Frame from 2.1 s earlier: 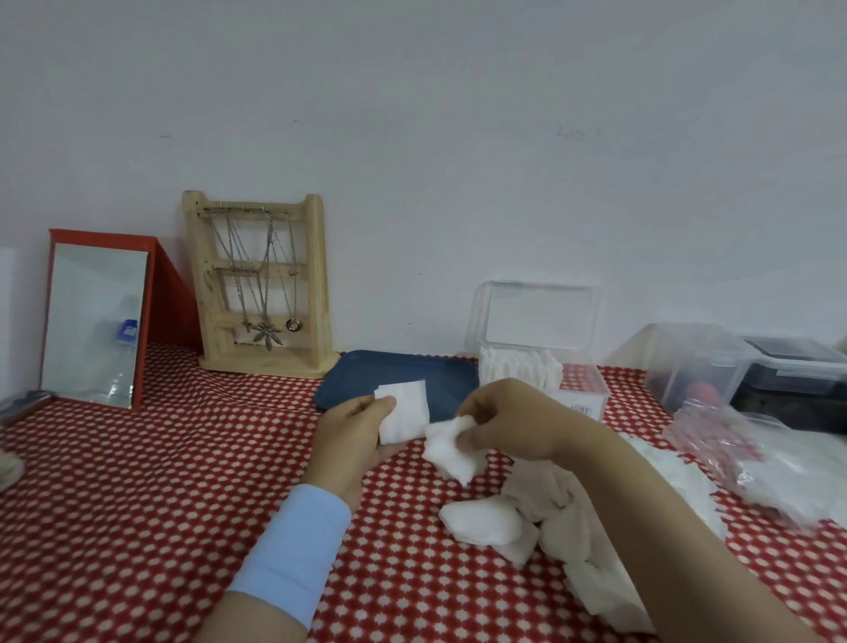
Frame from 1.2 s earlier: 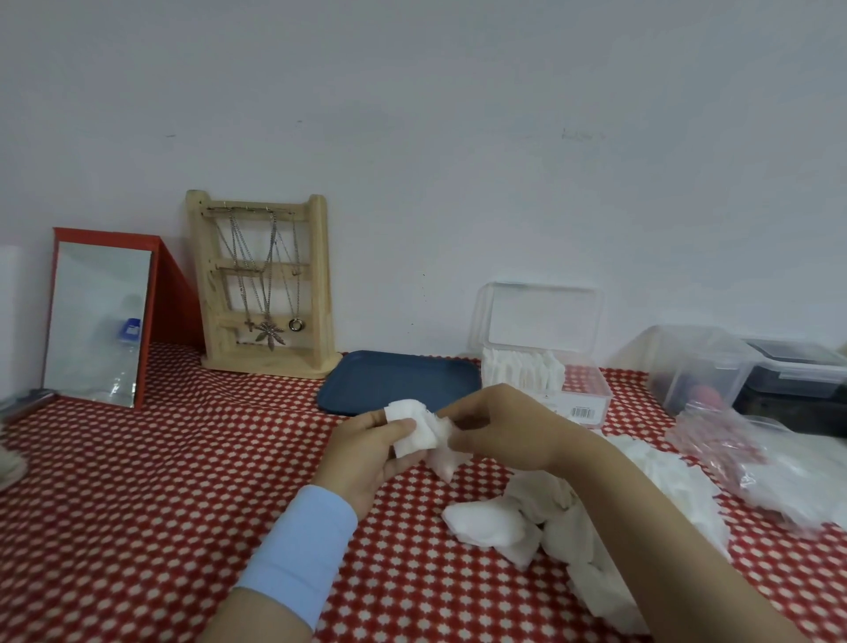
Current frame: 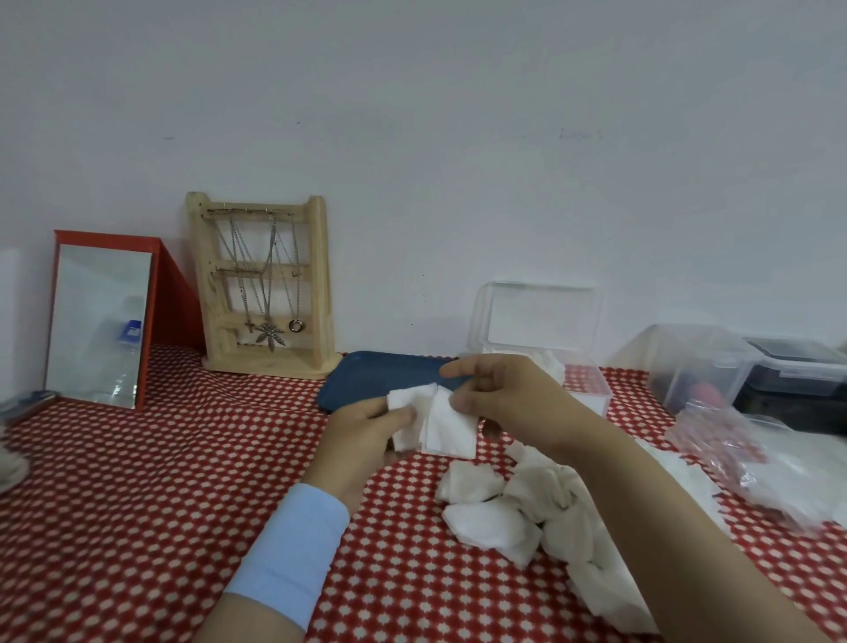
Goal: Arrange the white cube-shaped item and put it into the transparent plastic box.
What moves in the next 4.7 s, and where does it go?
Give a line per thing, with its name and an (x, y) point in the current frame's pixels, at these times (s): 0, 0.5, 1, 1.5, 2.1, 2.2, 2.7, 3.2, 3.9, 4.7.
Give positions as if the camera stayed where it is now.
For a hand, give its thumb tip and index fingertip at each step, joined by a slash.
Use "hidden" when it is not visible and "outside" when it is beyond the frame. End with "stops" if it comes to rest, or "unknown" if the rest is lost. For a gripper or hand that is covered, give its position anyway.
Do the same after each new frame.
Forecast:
stack of white cotton pads: (409, 416) (442, 435) (428, 427) (413, 420) (400, 412) (386, 400) (430, 427) (440, 432) (370, 397) (393, 408)
white square cotton pad: (450, 424) (454, 429) (431, 426) (416, 419) (403, 412) (389, 400) hidden hidden hidden hidden
white square cotton pad: (472, 481) (472, 481) (472, 481) (464, 482) (469, 440) (470, 435) (442, 425) (448, 428) (372, 397) (395, 408)
white square cotton pad: (451, 485) (451, 485) (451, 485) (451, 485) (436, 453) (428, 455) (415, 457) (415, 457) (415, 457) (437, 394)
left hand: (411, 411)/(420, 405) (428, 400)/(448, 413) (428, 443)/(433, 420) (411, 415)/(415, 412) (392, 405)/(390, 426) (379, 392)/(382, 411) (421, 409)/(433, 410) (427, 415)/(439, 418) (375, 423)/(371, 390) (387, 402)/(393, 399)
right hand: (459, 399)/(444, 374) (447, 399)/(437, 368) (441, 395)/(446, 386) (461, 492)/(456, 456) (471, 424)/(468, 415) (474, 415)/(470, 408) (444, 408)/(437, 376) (442, 404)/(435, 381) (431, 394)/(423, 377) (428, 399)/(431, 395)

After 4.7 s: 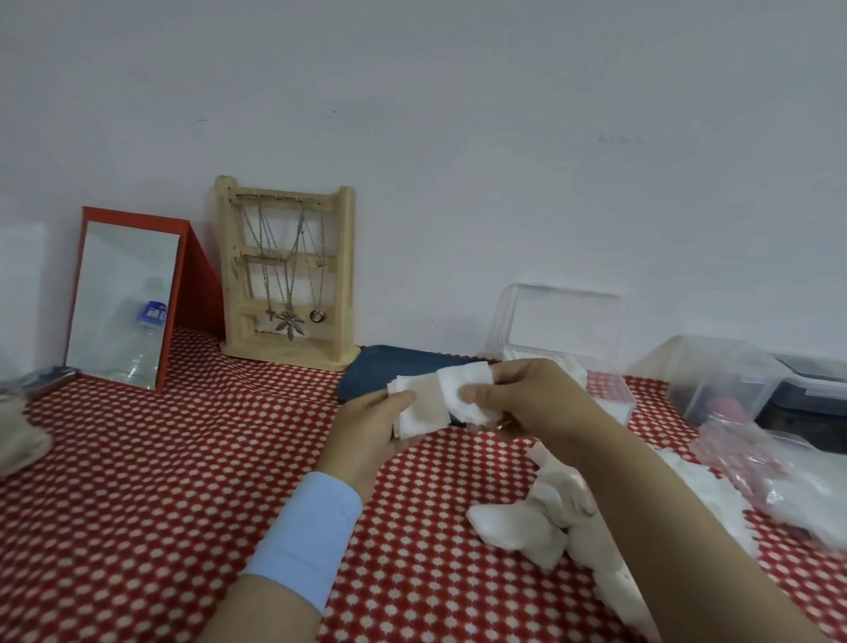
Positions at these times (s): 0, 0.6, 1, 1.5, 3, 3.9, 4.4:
stack of white cotton pads: (418, 404) (451, 412) (466, 421) (430, 413) (420, 399) (425, 402) (442, 405)
white square cotton pad: (468, 392) (461, 407) (469, 421) (434, 413) hidden hidden hidden
white square cotton pad: (507, 525) (507, 525) (507, 525) (505, 526) (493, 383) (498, 417) (454, 398)
white square cotton pad: hidden hidden hidden hidden (454, 400) (486, 478) (486, 478)
left hand: (412, 398)/(418, 395) (435, 388)/(453, 400) (464, 434)/(463, 413) (425, 414)/(425, 405) (430, 406)/(431, 393) (416, 395)/(420, 390) (437, 400)/(442, 395)
right hand: (459, 397)/(460, 393) (447, 407)/(465, 398) (463, 392)/(468, 379) (491, 524)/(467, 500) (501, 372)/(496, 376) (498, 395)/(496, 401) (461, 387)/(467, 394)

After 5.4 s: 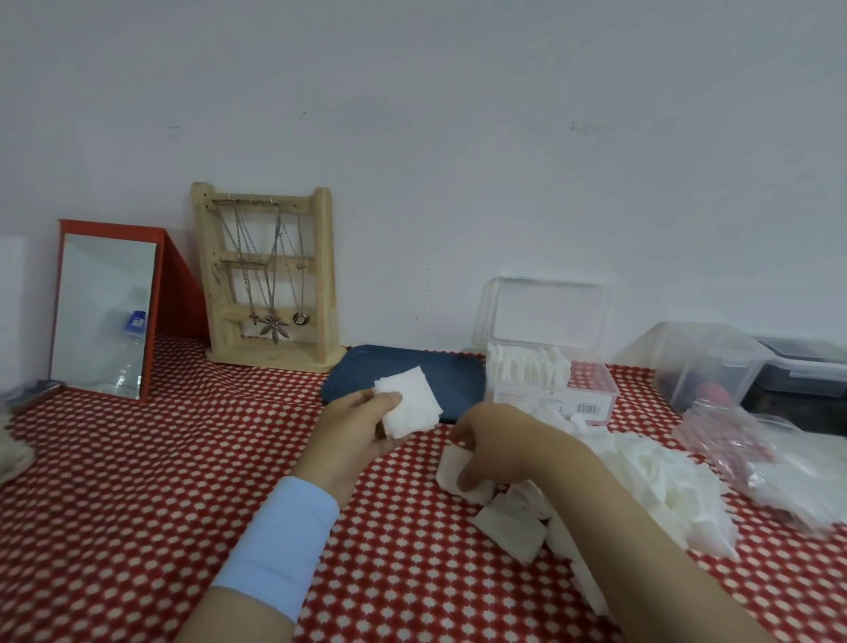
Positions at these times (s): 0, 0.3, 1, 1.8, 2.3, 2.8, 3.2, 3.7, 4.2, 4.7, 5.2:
stack of white cotton pads: (408, 402) (397, 400) (433, 408) (463, 417) (538, 318) (563, 372) (562, 379) (566, 364) (579, 364) hidden hidden
white square cotton pad: (463, 475) (472, 408) (443, 401) (468, 415) (589, 316) (595, 356) (576, 375) (578, 360) hidden hidden hidden
stack of white cotton pads: hidden hidden hidden hidden hidden hidden hidden hidden hidden (561, 426) (553, 370)
left hand: (398, 401)/(400, 396) (388, 393)/(391, 392) (414, 398)/(426, 401) (457, 426)/(449, 387) (520, 316)/(524, 305) (567, 357)/(561, 368) (566, 364)/(557, 349) (569, 376)/(555, 344) (564, 362)/(564, 353) (541, 421)/(553, 414) (559, 368)/(557, 367)
right hand: (456, 484)/(450, 444) (461, 407)/(466, 401) (438, 390)/(452, 390) (456, 396)/(456, 400) (584, 316)/(590, 320) (580, 351)/(602, 345) (566, 363)/(577, 366) (589, 345)/(585, 353) (601, 347)/(584, 349) (591, 428)/(600, 413) (557, 374)/(565, 372)

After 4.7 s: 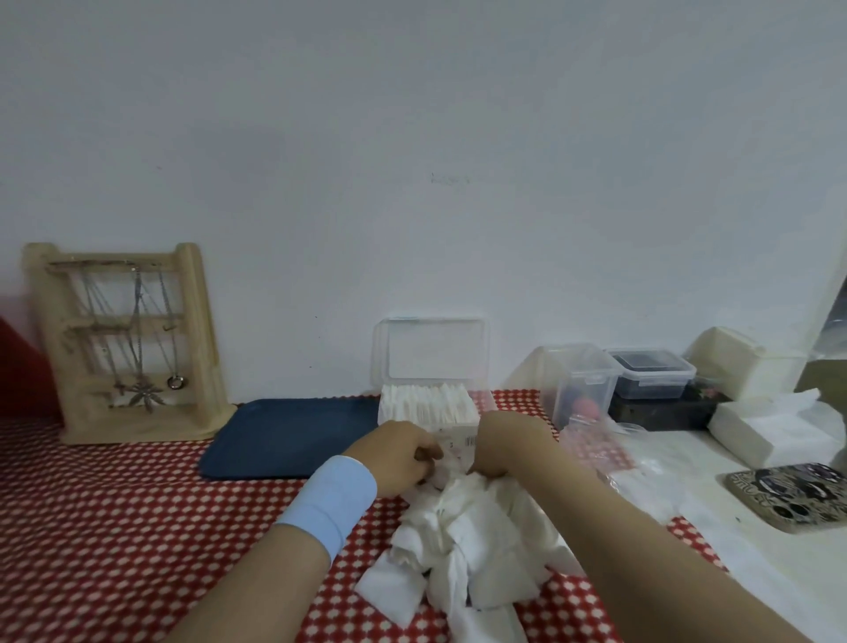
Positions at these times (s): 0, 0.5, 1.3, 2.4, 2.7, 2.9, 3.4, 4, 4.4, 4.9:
stack of white cotton pads: (450, 464) (429, 414) (362, 424) (385, 437) (390, 431) (391, 429) (389, 420) stops
white square cotton pad: hidden (438, 468) (403, 426) (395, 433) (396, 416) (394, 416) (407, 380) (390, 414) (390, 415) (400, 407)
left hand: (428, 463)/(442, 453) (434, 412)/(434, 410) (354, 417)/(359, 418) (374, 398)/(397, 421) (375, 410)/(393, 420) (373, 409)/(393, 420) (368, 407)/(384, 414) (368, 390)/(391, 403) (386, 424)/(394, 412) (384, 440)/(397, 416)
right hand: (477, 462)/(488, 443) (432, 418)/(441, 414) (413, 431)/(432, 429) (393, 433)/(408, 427) (390, 416)/(388, 386) (394, 402)/(386, 393) (427, 364)/(421, 356) (396, 400)/(393, 379) (397, 412)/(403, 407) (408, 391)/(420, 399)

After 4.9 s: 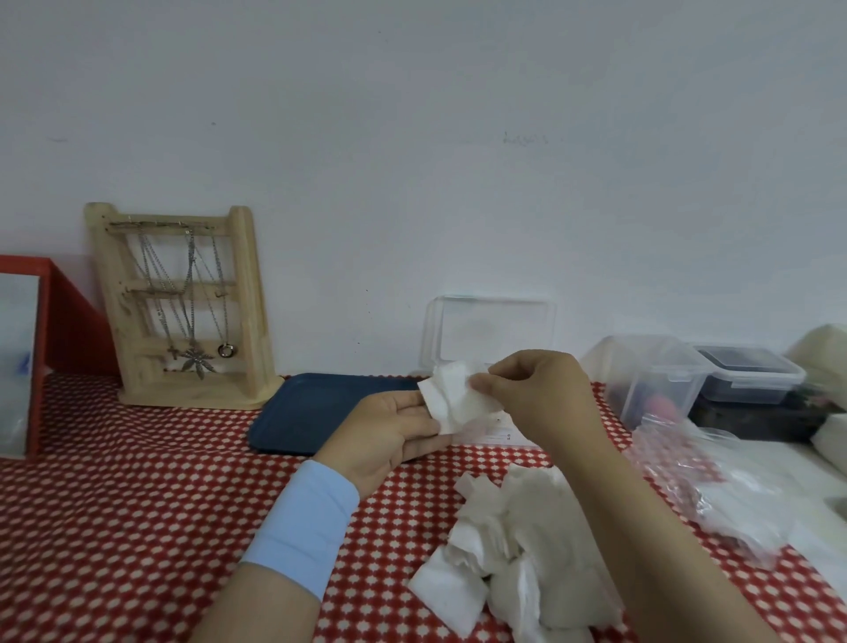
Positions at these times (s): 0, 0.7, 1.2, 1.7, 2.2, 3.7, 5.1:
stack of white cotton pads: (446, 403) (447, 415) (404, 407) (410, 405) (421, 409) (443, 423) (448, 410)
white square cotton pad: (464, 394) (450, 415) (406, 406) hidden hidden hidden hidden
white square cotton pad: (479, 495) (479, 495) (473, 486) (439, 414) (448, 395) (462, 421) (452, 410)
left hand: (441, 427)/(454, 402) (448, 435)/(449, 411) (399, 395)/(402, 398) (412, 393)/(421, 394) (424, 401)/(432, 401) (449, 450)/(461, 426) (427, 392)/(442, 399)
right hand: (471, 376)/(484, 386) (458, 400)/(462, 397) (456, 463)/(464, 454) (451, 398)/(443, 383) (459, 377)/(458, 359) (450, 394)/(455, 388) (443, 396)/(456, 392)

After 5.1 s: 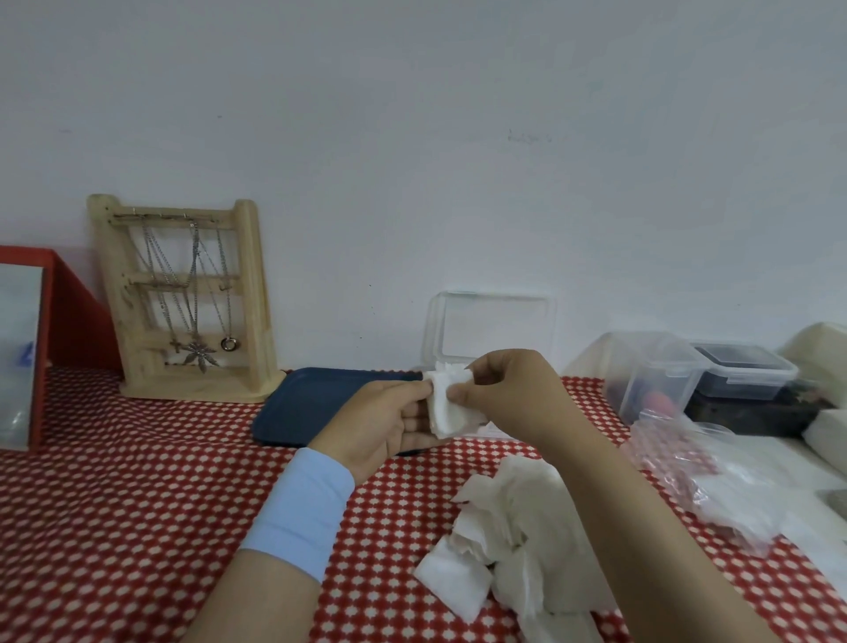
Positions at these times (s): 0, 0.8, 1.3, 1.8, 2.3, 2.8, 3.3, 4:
stack of white cotton pads: (453, 403) (416, 399) (435, 407) (416, 395) (440, 429) (453, 413) (448, 399) (456, 405)
white square cotton pad: (458, 402) (419, 399) hidden hidden hidden hidden hidden hidden
white square cotton pad: (478, 493) (480, 493) (479, 421) (466, 397) (460, 439) (461, 416) (458, 398) (460, 403)
left hand: (432, 384)/(447, 392) (415, 394)/(417, 391) (434, 371)/(453, 390) (422, 395)/(423, 387) (457, 406)/(462, 421) (457, 398)/(463, 407) (437, 389)/(448, 389) (437, 376)/(454, 390)
right hand: (448, 389)/(461, 385) (462, 475)/(444, 451) (457, 377)/(457, 364) (473, 397)/(475, 396) (460, 418)/(440, 374) (456, 398)/(448, 353) (457, 383)/(466, 390) (454, 396)/(468, 391)

